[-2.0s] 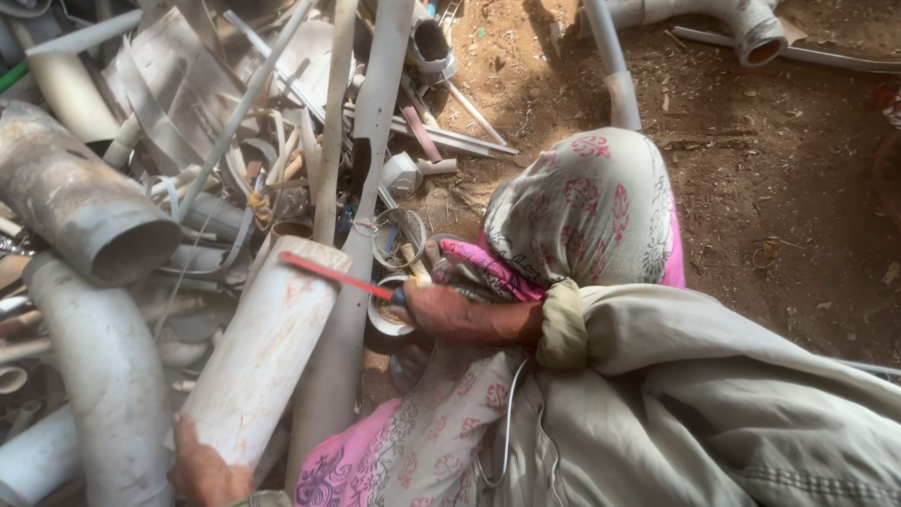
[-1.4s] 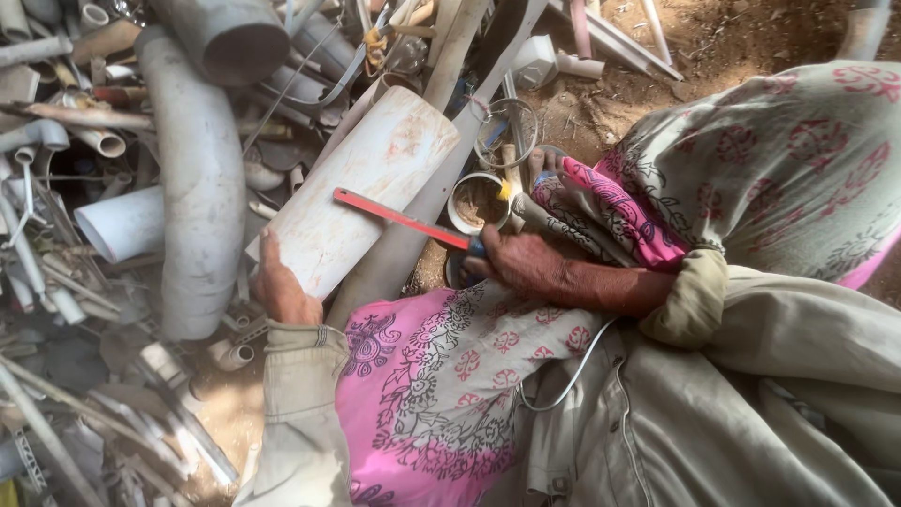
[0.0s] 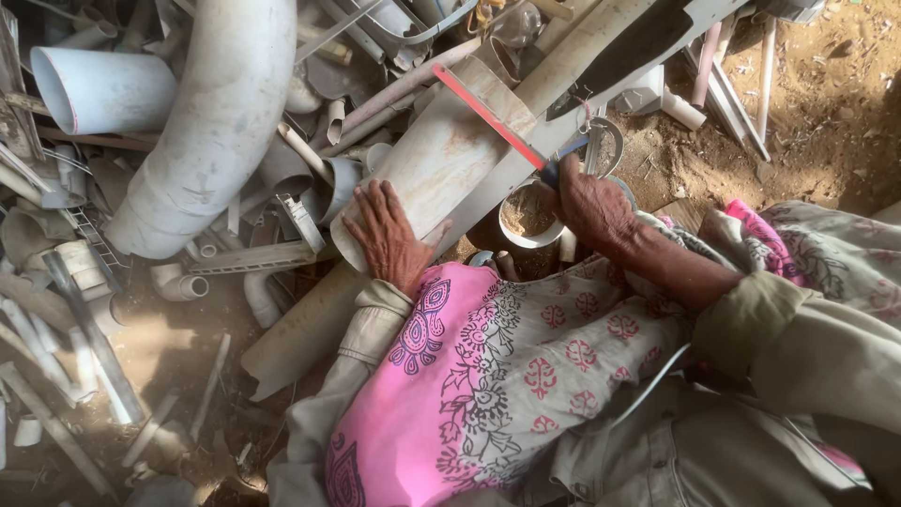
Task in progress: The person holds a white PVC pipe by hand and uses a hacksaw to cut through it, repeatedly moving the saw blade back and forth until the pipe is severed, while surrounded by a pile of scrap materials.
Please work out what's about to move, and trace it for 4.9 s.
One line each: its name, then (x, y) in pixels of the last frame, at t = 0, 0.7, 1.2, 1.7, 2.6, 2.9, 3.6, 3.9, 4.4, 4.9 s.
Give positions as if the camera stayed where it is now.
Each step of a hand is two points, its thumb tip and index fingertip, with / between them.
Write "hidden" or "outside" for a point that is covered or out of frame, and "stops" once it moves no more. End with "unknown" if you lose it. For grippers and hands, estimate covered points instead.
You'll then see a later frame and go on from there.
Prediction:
short white PVC pipe: (429, 166) (462, 163) (464, 145) (477, 149) (478, 143) (482, 144) (481, 146) (483, 141) (466, 151) (458, 149)
red hacksaw blade with blue handle: (503, 131) (492, 114) (496, 118) (488, 135) (514, 96) (519, 86) (477, 151) (477, 158) (515, 130) (497, 124)
left hand: (452, 220)/(383, 177) (470, 196)/(419, 137) (486, 168)/(429, 106) (493, 178)/(442, 117) (489, 177)/(446, 127) (495, 177)/(445, 125) (501, 180)/(451, 128) (500, 176)/(450, 120) (490, 174)/(443, 117) (473, 174)/(440, 120)
right hand: (537, 189)/(570, 179) (529, 187)/(556, 173) (531, 187)/(558, 175) (533, 175)/(555, 162) (542, 169)/(563, 164) (546, 169)/(570, 159) (537, 193)/(576, 161) (548, 188)/(576, 168) (562, 190)/(582, 182) (533, 172)/(559, 164)

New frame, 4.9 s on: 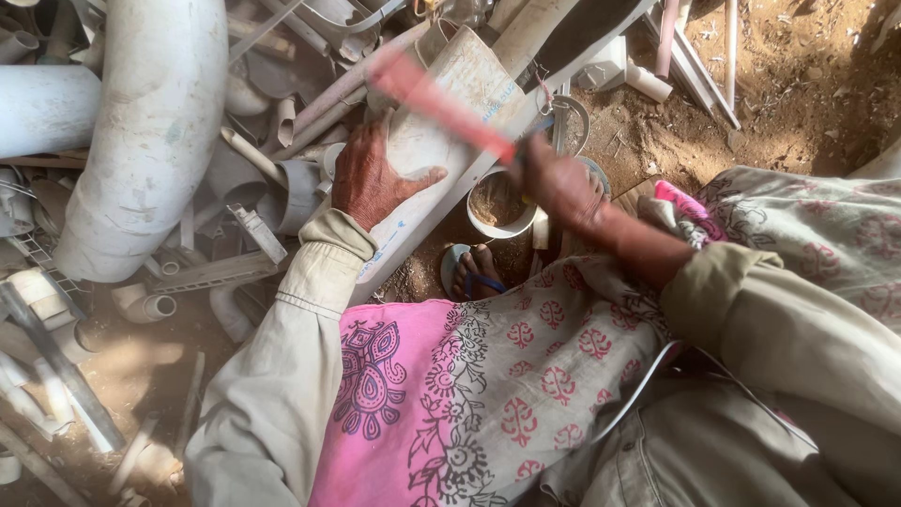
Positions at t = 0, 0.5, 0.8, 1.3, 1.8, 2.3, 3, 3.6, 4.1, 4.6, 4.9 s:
red hacksaw blade with blue handle: (459, 120) (499, 73) (472, 179) (472, 173) (493, 83) (437, 150) (445, 141) (440, 138) (467, 123) (480, 123) (482, 128)
left hand: (438, 177)/(396, 123) (441, 176)/(384, 110) (435, 173)/(381, 107) (429, 166)/(371, 103) (447, 177)/(386, 112) (438, 168)/(378, 102) (415, 163)/(376, 105) (442, 149)/(375, 88) (438, 145)/(374, 89) (448, 142)/(389, 98) (474, 173)/(383, 110)
right hand: (504, 167)/(530, 156) (529, 146)/(544, 146) (524, 208)/(549, 189) (528, 202)/(547, 186) (516, 147)/(540, 140) (497, 172)/(517, 161) (500, 173)/(517, 167) (492, 183)/(516, 174) (516, 178)/(538, 167) (521, 182)/(545, 176) (526, 187)/(546, 180)

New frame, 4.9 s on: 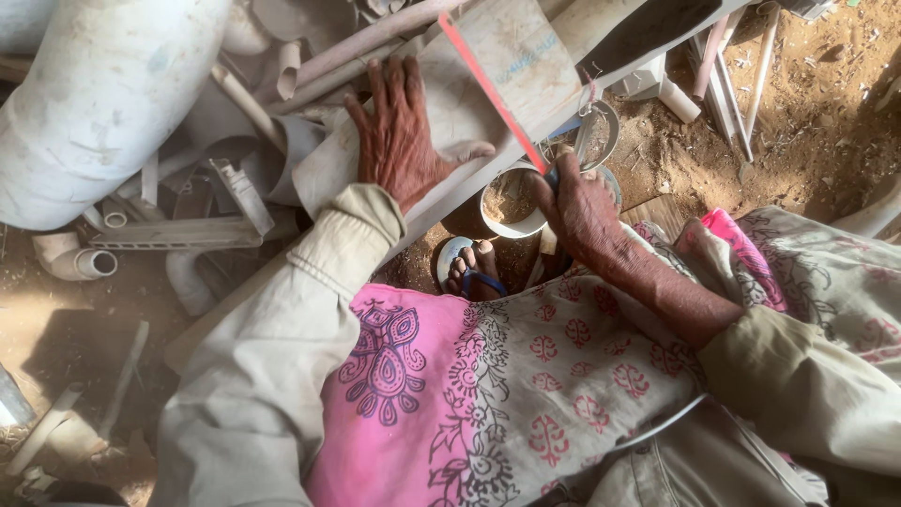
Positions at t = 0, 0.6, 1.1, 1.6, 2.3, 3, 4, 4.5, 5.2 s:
short white PVC pipe: (443, 120) (438, 115) (436, 119) (438, 109) (435, 111) (433, 113) (432, 124) (425, 118) (443, 132)
red hacksaw blade with blue handle: (501, 107) (520, 83) (484, 110) (470, 110) (476, 107) (467, 125) (527, 89) (470, 107) (626, 37)
left hand: (486, 151)/(402, 60) (476, 151)/(398, 60) (478, 154)/(398, 63) (475, 153)/(397, 61) (468, 149)/(391, 61) (467, 153)/(392, 62) (478, 163)/(398, 75) (480, 162)/(396, 81) (465, 174)/(418, 97)
right hand: (533, 178)/(553, 175) (537, 155)/(563, 151) (528, 163)/(555, 159) (523, 157)/(554, 150) (529, 155)/(554, 151) (525, 164)/(549, 155) (562, 155)/(550, 141) (542, 162)/(539, 132) (576, 91)/(606, 84)

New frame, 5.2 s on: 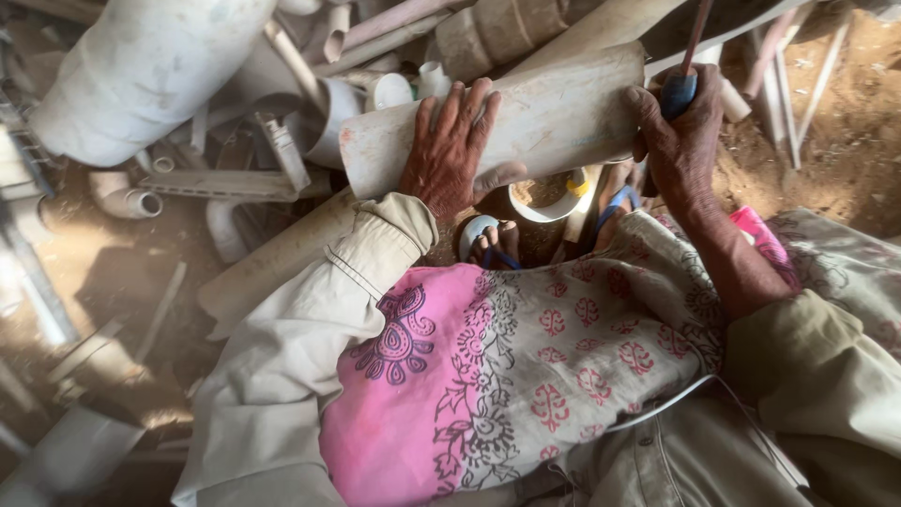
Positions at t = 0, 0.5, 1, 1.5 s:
short white PVC pipe: (496, 124) (471, 152) (479, 167) (471, 142)
red hacksaw blade with blue handle: (693, 45) (662, 62) (637, 74) (684, 76)
left hand: (512, 166)/(476, 88) (341, 160)/(343, 143) (386, 217)/(385, 193) (371, 233)/(368, 214)
right hand: (634, 94)/(664, 90) (599, 121)/(631, 116) (594, 158)/(629, 150) (621, 148)/(640, 129)

